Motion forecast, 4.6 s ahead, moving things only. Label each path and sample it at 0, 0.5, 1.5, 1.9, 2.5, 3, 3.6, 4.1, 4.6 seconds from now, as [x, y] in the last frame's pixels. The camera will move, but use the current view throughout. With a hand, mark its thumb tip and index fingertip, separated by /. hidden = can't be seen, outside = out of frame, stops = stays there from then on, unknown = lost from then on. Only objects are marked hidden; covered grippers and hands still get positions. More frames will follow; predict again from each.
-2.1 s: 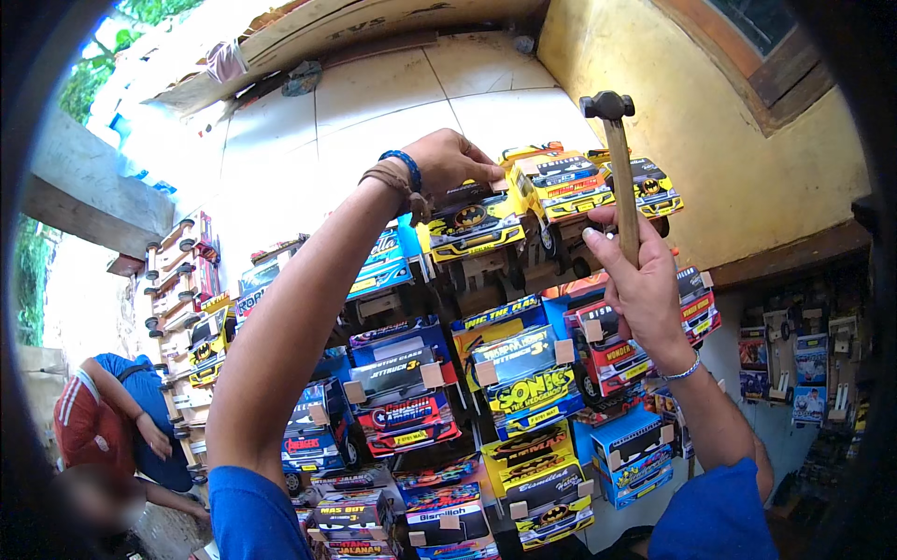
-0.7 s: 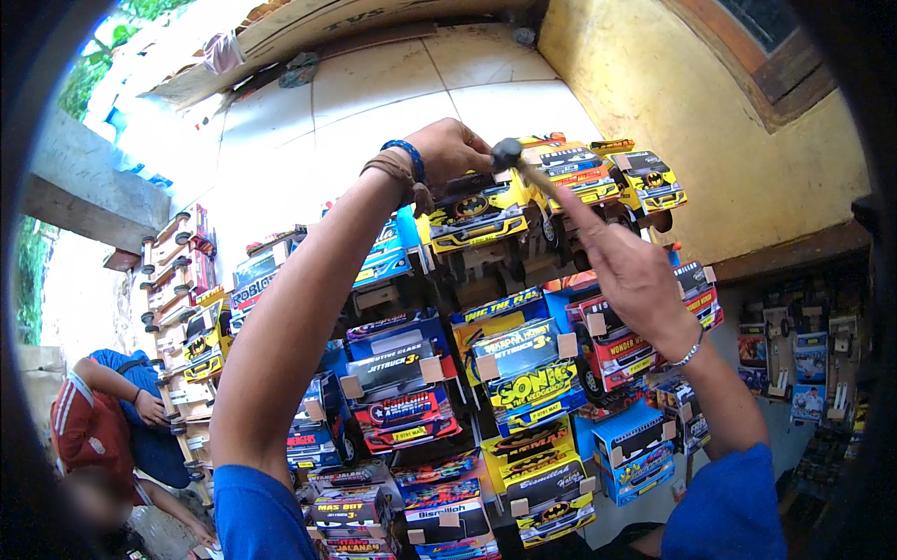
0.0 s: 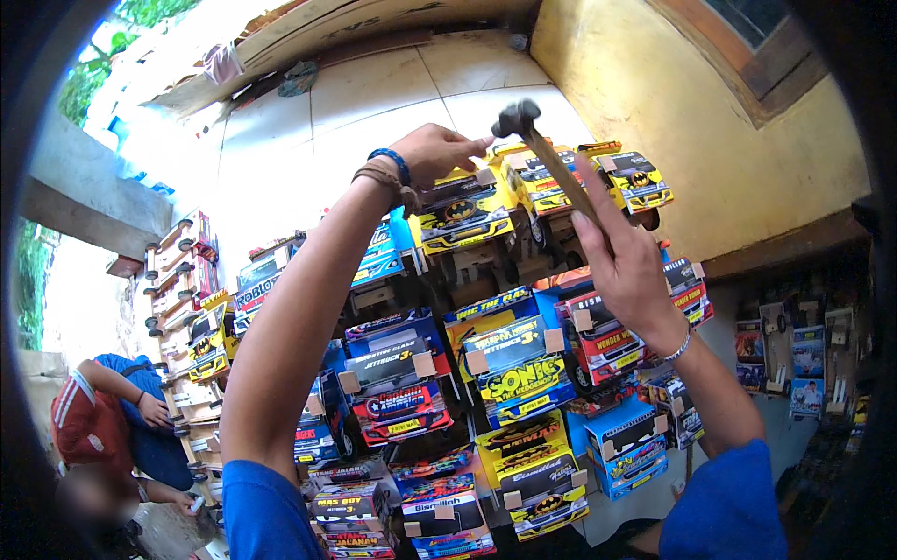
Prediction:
hammer with wooden handle: [559, 171] [552, 131] [681, 212] [674, 221] [669, 216] [636, 176] [618, 164] [619, 169] [755, 309]
small wooden strip with tan end tabs: hidden [529, 190] [538, 157] [536, 158] [543, 159] [544, 159] [541, 161] [542, 158] [570, 174]
left hand: [486, 148]/[478, 153] [525, 85]/[558, 135] [565, 137]/[563, 133] [564, 142]/[559, 141] [570, 144]/[565, 140] [568, 145]/[564, 141] [558, 149]/[558, 144] [566, 146]/[564, 141] [474, 173]/[452, 158]
right hand: [582, 224]/[584, 155] [545, 199]/[546, 187] [680, 260]/[678, 239] [673, 268]/[672, 248] [669, 265]/[667, 245] [656, 223]/[651, 174] [638, 218]/[631, 171] [646, 215]/[637, 168] [763, 346]/[773, 307]

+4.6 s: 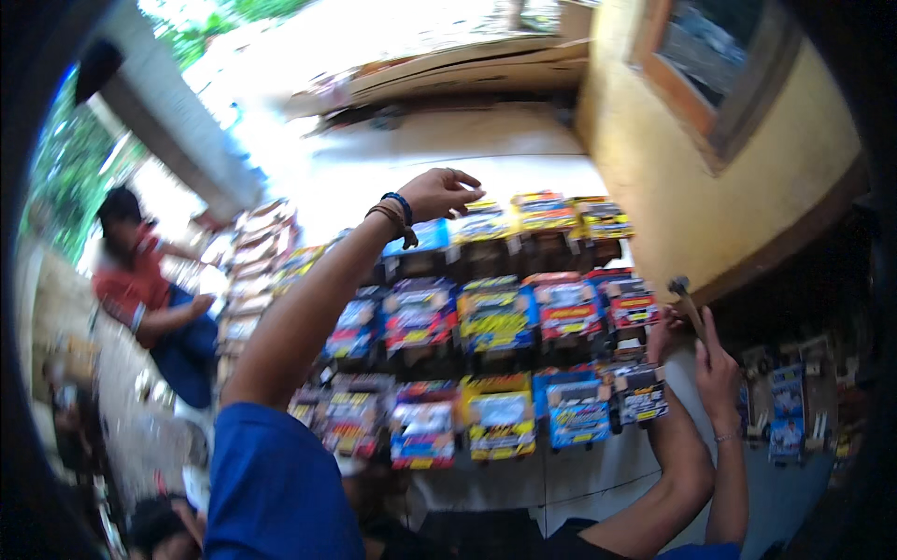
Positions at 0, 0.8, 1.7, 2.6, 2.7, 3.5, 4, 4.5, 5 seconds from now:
hammer with wooden handle: [692, 312] [696, 294] [693, 306] [682, 312] [682, 311] [686, 327] [689, 346] [688, 282] [673, 247]
small wooden strip with tan end tabs: hidden hidden hidden [357, 558] [356, 558] [239, 515] [594, 217] [599, 210] [599, 210]
left hand: [484, 196]/[478, 190] [356, 548]/[353, 546] [381, 546]/[371, 540] [354, 556]/[358, 559] [352, 556]/[356, 559] [236, 518]/[233, 502] [600, 223]/[592, 220] [620, 205]/[613, 206] [617, 206]/[608, 206]
right hand: [704, 346]/[709, 310] [696, 316]/[702, 298] [694, 326]/[701, 307] [686, 337]/[692, 320] [686, 338]/[692, 320] [687, 363]/[690, 343] [692, 372]/[696, 357] [693, 308]/[691, 300] [675, 272]/[673, 267]

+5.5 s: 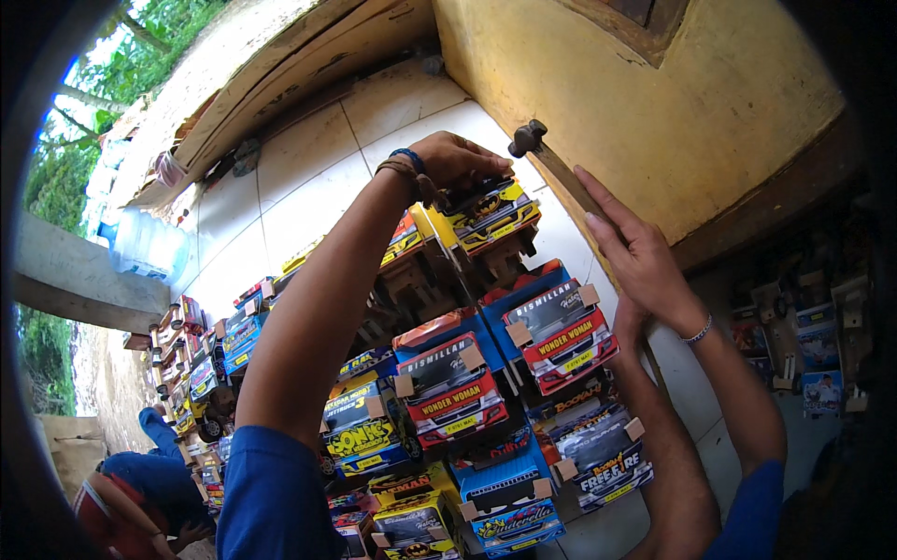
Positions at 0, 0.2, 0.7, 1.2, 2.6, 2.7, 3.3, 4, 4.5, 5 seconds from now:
hammer with wooden handle: [568, 179] [565, 181] [551, 184] [570, 150] outside outside [437, 518] outside outside outside
right hand: [596, 222]/[584, 174] [591, 220]/[580, 172] [584, 221]/[568, 173] [594, 212]/[582, 159] outside outside [446, 532]/[440, 514] outside outside outside

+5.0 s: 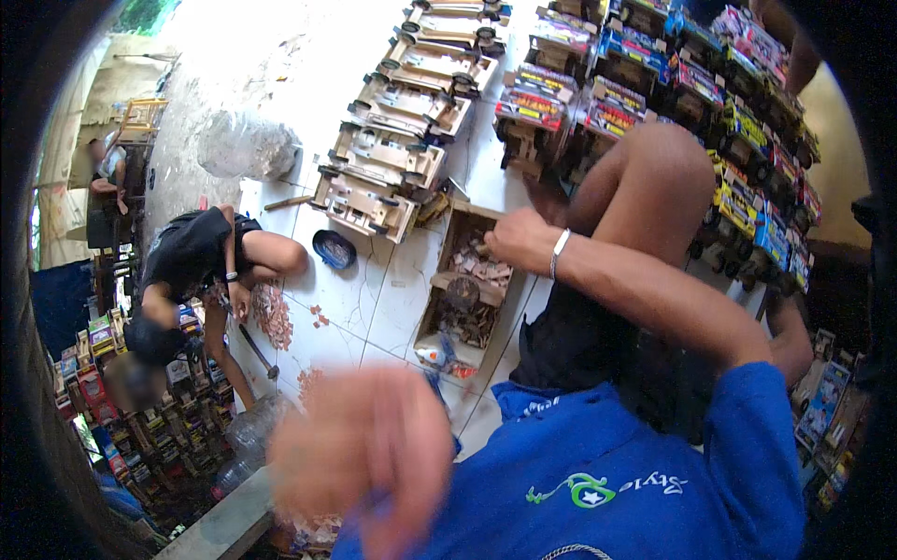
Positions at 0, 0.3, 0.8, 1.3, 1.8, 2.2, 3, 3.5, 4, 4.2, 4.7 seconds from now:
hammer with wooden handle: [481, 249] [488, 258] [486, 253] [503, 250] [544, 247] hidden hidden hidden hidden hidden hidden
metal staple gun: [435, 207] [440, 200] [444, 205] [445, 238] [422, 177] [470, 99] [521, 103] [515, 99] [527, 97] stops
left hand: [362, 471]/[354, 458] [446, 215]/[445, 201] [448, 219]/[441, 207] [455, 232]/[453, 233] [435, 197]/[418, 190] [485, 120]/[465, 112] [529, 124]/[492, 118] [525, 122]/[481, 119] [537, 120]/[499, 118] [536, 121]/[500, 118] [542, 125]/[491, 121]
right hand: [505, 248]/[508, 248] [510, 258]/[517, 258] [506, 271]/[502, 252] [520, 252]/[525, 247] [503, 168]/[477, 146] [553, 128]/[566, 89] [532, 135]/[557, 92] [531, 137]/[556, 93] [529, 132]/[555, 88] [532, 133]/[556, 88] [539, 139]/[558, 89]

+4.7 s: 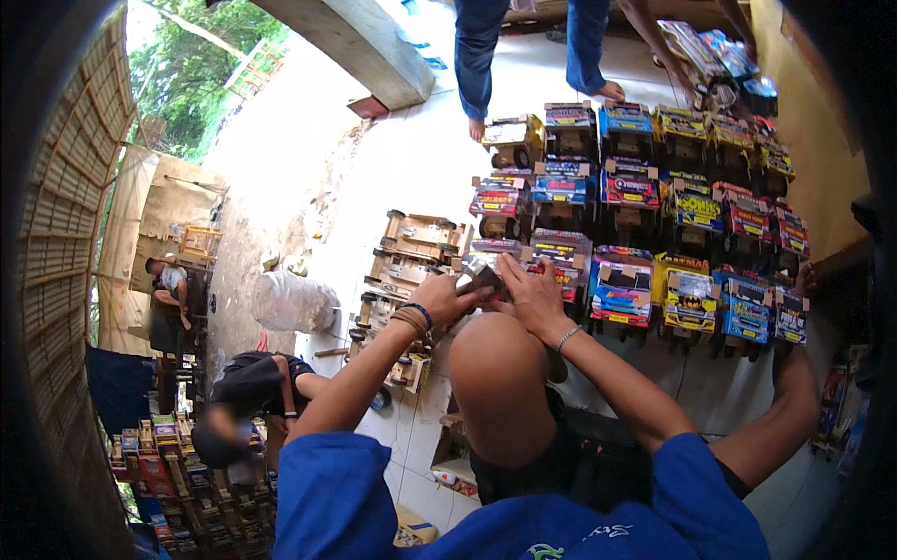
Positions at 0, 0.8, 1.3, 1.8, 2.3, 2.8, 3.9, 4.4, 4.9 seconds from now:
metal staple gun: [475, 279] [434, 282] [436, 279] [438, 279] [438, 281] [439, 282] [494, 279] stops
left hand: [489, 296]/[457, 297] [442, 298]/[427, 288] [443, 295]/[424, 285] [442, 294]/[426, 286] [440, 295]/[423, 287] [444, 293]/[426, 290] [490, 297]/[474, 279] [500, 291]/[482, 276] [495, 287]/[476, 278]
right hand: [496, 304]/[503, 256] [467, 305]/[460, 253] [467, 303]/[461, 253] [467, 304]/[462, 255] [464, 305]/[462, 256] [465, 306]/[462, 257] [530, 309]/[531, 241] [530, 301]/[529, 242] [529, 301]/[528, 245]

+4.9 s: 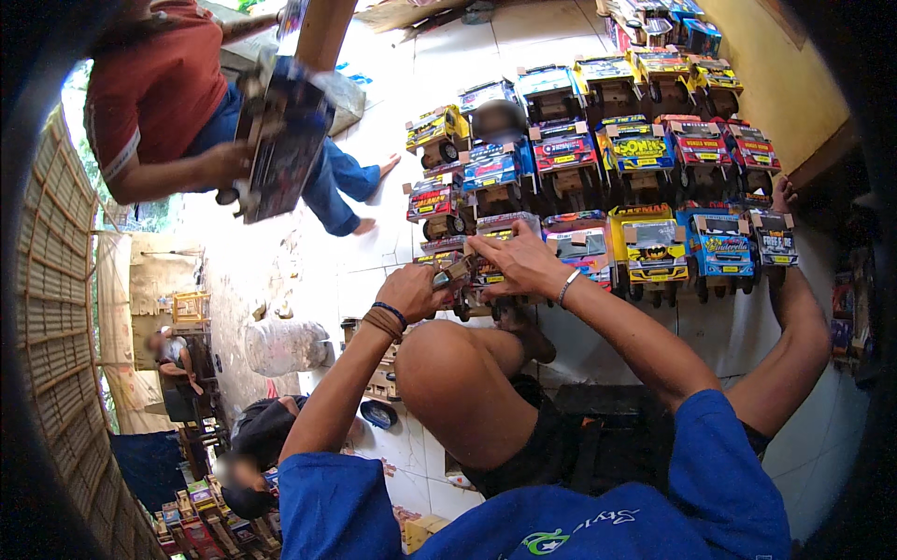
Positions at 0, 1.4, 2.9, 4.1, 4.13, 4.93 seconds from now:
metal staple gun: [451, 274] [450, 271] [488, 252] [499, 267] [503, 268] [514, 265]
left hand: [451, 288]/[432, 283] [454, 289]/[435, 280] [499, 274]/[495, 253] [498, 290]/[487, 268] [500, 291]/[490, 270] [504, 283]/[495, 267]
right hand: [489, 293]/[474, 238] [489, 293]/[472, 238] [515, 280]/[511, 227] [560, 294]/[550, 224] [559, 295]/[549, 226] [553, 296]/[540, 234]

